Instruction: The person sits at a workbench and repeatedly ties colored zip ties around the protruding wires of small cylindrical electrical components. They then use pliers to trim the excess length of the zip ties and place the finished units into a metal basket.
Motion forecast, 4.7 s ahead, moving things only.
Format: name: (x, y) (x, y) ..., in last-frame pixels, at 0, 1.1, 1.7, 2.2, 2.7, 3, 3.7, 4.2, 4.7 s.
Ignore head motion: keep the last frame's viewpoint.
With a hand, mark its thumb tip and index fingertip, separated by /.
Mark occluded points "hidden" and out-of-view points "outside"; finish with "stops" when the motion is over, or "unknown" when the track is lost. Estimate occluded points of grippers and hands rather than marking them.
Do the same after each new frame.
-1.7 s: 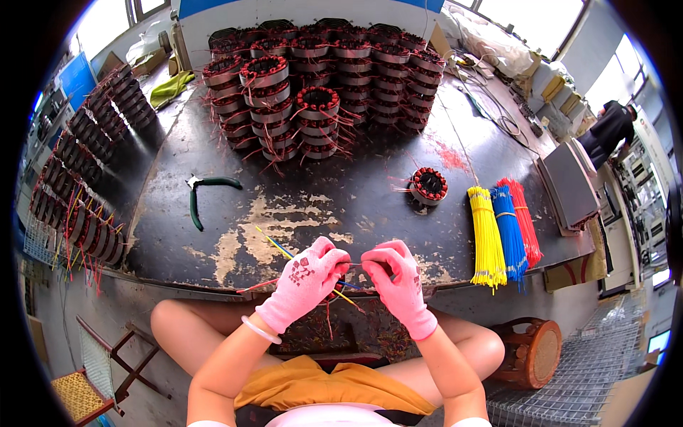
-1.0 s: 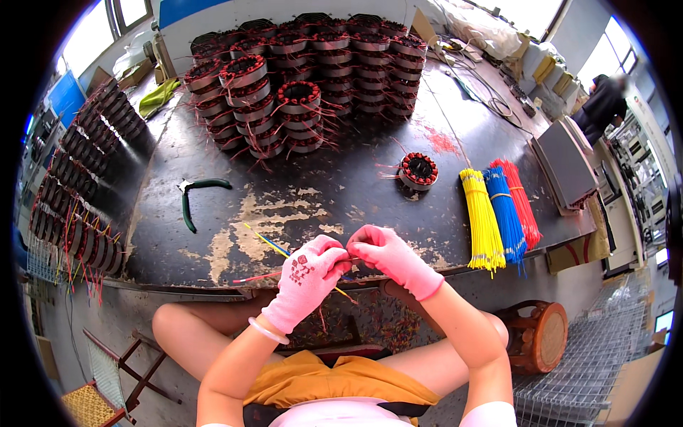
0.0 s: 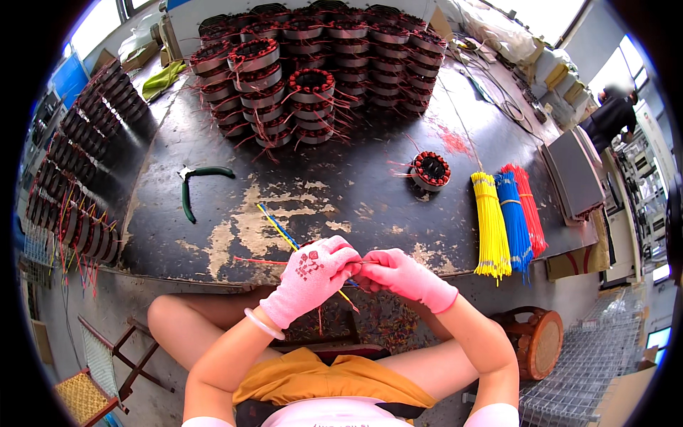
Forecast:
red sleeved wire: (296, 264) (297, 263) (297, 264) (297, 263) (296, 263) (298, 264) (302, 264) (314, 250) hidden
left hand: (352, 268)/(353, 261) (353, 268)/(353, 264) (351, 271)/(352, 265) (351, 272)/(354, 267) (352, 272)/(355, 267) (353, 273)/(355, 267) (356, 272)/(357, 267) (373, 261)/(365, 254) (359, 259)/(352, 237)
right hand: (359, 270)/(355, 277) (364, 267)/(359, 274) (364, 267)/(367, 259) (372, 272)/(370, 277) (374, 276)/(382, 266) (363, 263)/(359, 278) (375, 275)/(381, 267) (385, 254)/(384, 252) (376, 244)/(375, 245)

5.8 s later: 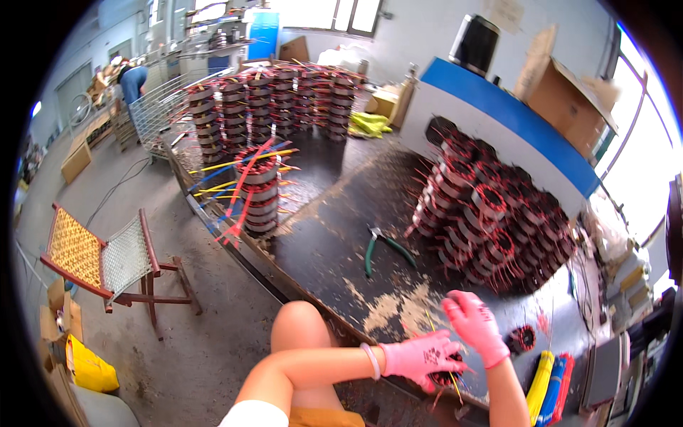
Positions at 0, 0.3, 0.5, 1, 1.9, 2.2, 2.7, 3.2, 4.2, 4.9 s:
red-wound stator with colored leads: (446, 369) (445, 369) (444, 368) (442, 367) (439, 338) (440, 337) (440, 339) (437, 336) hidden (437, 334)
green-handled cutting pliers: (383, 248) (383, 248) (383, 248) (415, 252) (479, 379) (478, 375) (479, 371) (478, 382) stops
left hand: (426, 390)/(464, 367) (442, 396)/(460, 372) (445, 395)/(462, 372) (432, 382)/(461, 355) (421, 357)/(454, 325) (422, 358)/(454, 326) (422, 359)/(455, 326) (423, 356)/(449, 319) unknown
right hand: (447, 304)/(453, 295) (368, 263)/(405, 246) (371, 267)/(409, 242) (419, 265)/(430, 260) (467, 381)/(447, 382) (470, 377)/(449, 379) (472, 368)/(453, 375) (471, 383)/(449, 395) (468, 377)/(453, 386) (473, 378)/(450, 385)

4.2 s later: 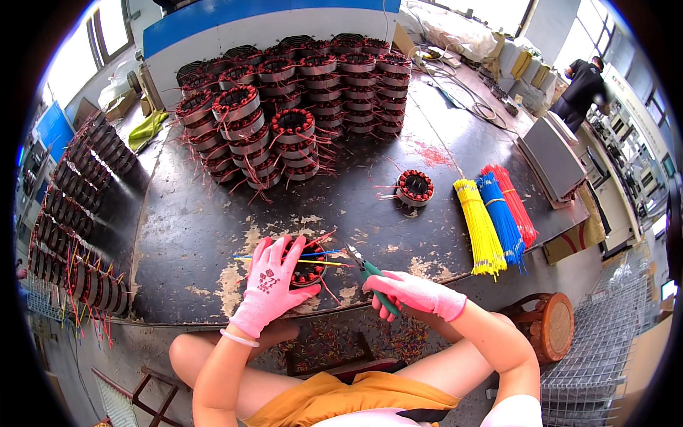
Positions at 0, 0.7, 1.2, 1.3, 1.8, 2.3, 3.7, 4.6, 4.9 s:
red-wound stator with colored leads: hidden (300, 263) (301, 264) (298, 261) (297, 257) (296, 257) (203, 278) (49, 279) (64, 269)
green-handled cutting pliers: (372, 276) (372, 278) (371, 269) (376, 270) (369, 278) (371, 271) (228, 225) stops
right hand: (368, 279)/(369, 292) (372, 278)/(365, 293) (371, 264)/(363, 282) (378, 267)/(364, 286) (373, 271)/(358, 295) (373, 267)/(367, 284) (329, 294)/(315, 260) (334, 284)/(324, 258) (337, 284)/(328, 258)

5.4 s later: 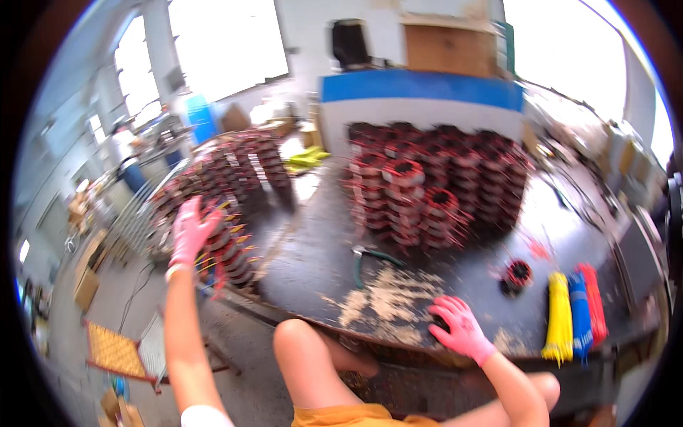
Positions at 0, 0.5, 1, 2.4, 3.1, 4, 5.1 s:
red-wound cylindrical stator: (518, 274) (518, 274) (510, 273) (416, 319) (417, 318) (425, 318) (426, 323)
left hand: (218, 214)/(199, 196) (372, 315)/(373, 287) (378, 319)/(374, 297) (420, 349)/(428, 325) (420, 352)/(427, 327) (431, 343)/(434, 322) (421, 349)/(431, 332)
right hand: (432, 330)/(433, 310) (430, 320)/(433, 305) (495, 288)/(510, 266) (455, 273)/(459, 254) (491, 290)/(495, 266) (557, 351)/(545, 362) (475, 358)/(471, 354)

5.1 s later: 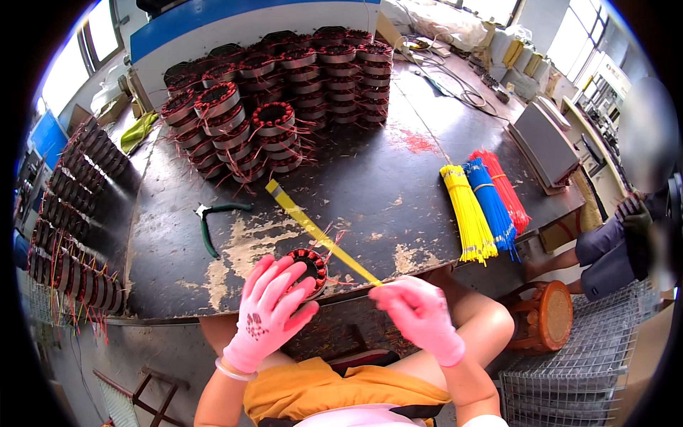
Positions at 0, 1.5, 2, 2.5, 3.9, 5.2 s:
yellow sleeved wire: (326, 240) (284, 272) (283, 276) (290, 275) (289, 275) (282, 280)
left hand: (312, 304)/(312, 285) (319, 270)/(320, 259) (324, 275)/(326, 267) (337, 279)/(334, 273) (333, 281)/(336, 274) (334, 284)/(335, 276)
right hand: (382, 298)/(375, 295) (338, 274)/(337, 267) (344, 268)/(342, 261) (349, 261)/(348, 256) (349, 272)/(350, 262) (348, 283)/(348, 267)

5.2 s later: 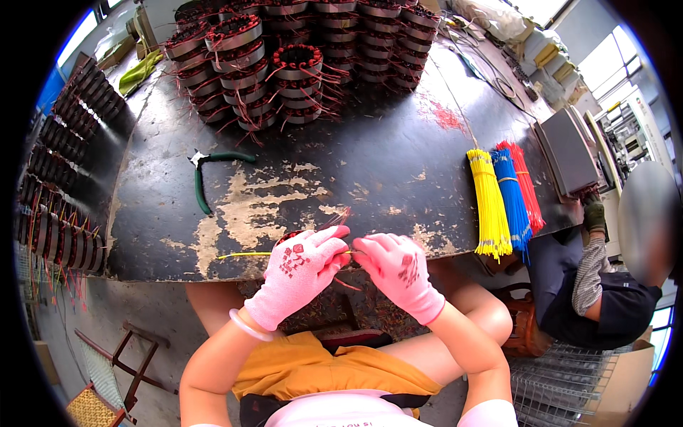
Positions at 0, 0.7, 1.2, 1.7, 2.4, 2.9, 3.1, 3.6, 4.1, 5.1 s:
blue sleeved wire: hidden hidden hidden hidden hidden hidden hidden (530, 229) (271, 246) (269, 245)
left hand: (340, 258)/(342, 250) (340, 261)/(341, 253) (334, 262)/(339, 254) (335, 262)/(340, 254) (333, 258)/(338, 246) (316, 240)/(314, 226) (314, 239)/(315, 226) (311, 238)/(312, 217) (297, 245)/(311, 229) (332, 246)/(331, 237)
right hand: (354, 258)/(358, 242) (350, 247)/(350, 265) (356, 264)/(350, 269) (357, 245)/(349, 269) (341, 254)/(348, 255) (377, 247)/(379, 246) (520, 243)/(515, 258) (543, 262)/(534, 275) (385, 237)/(382, 229) (353, 240)/(347, 231)

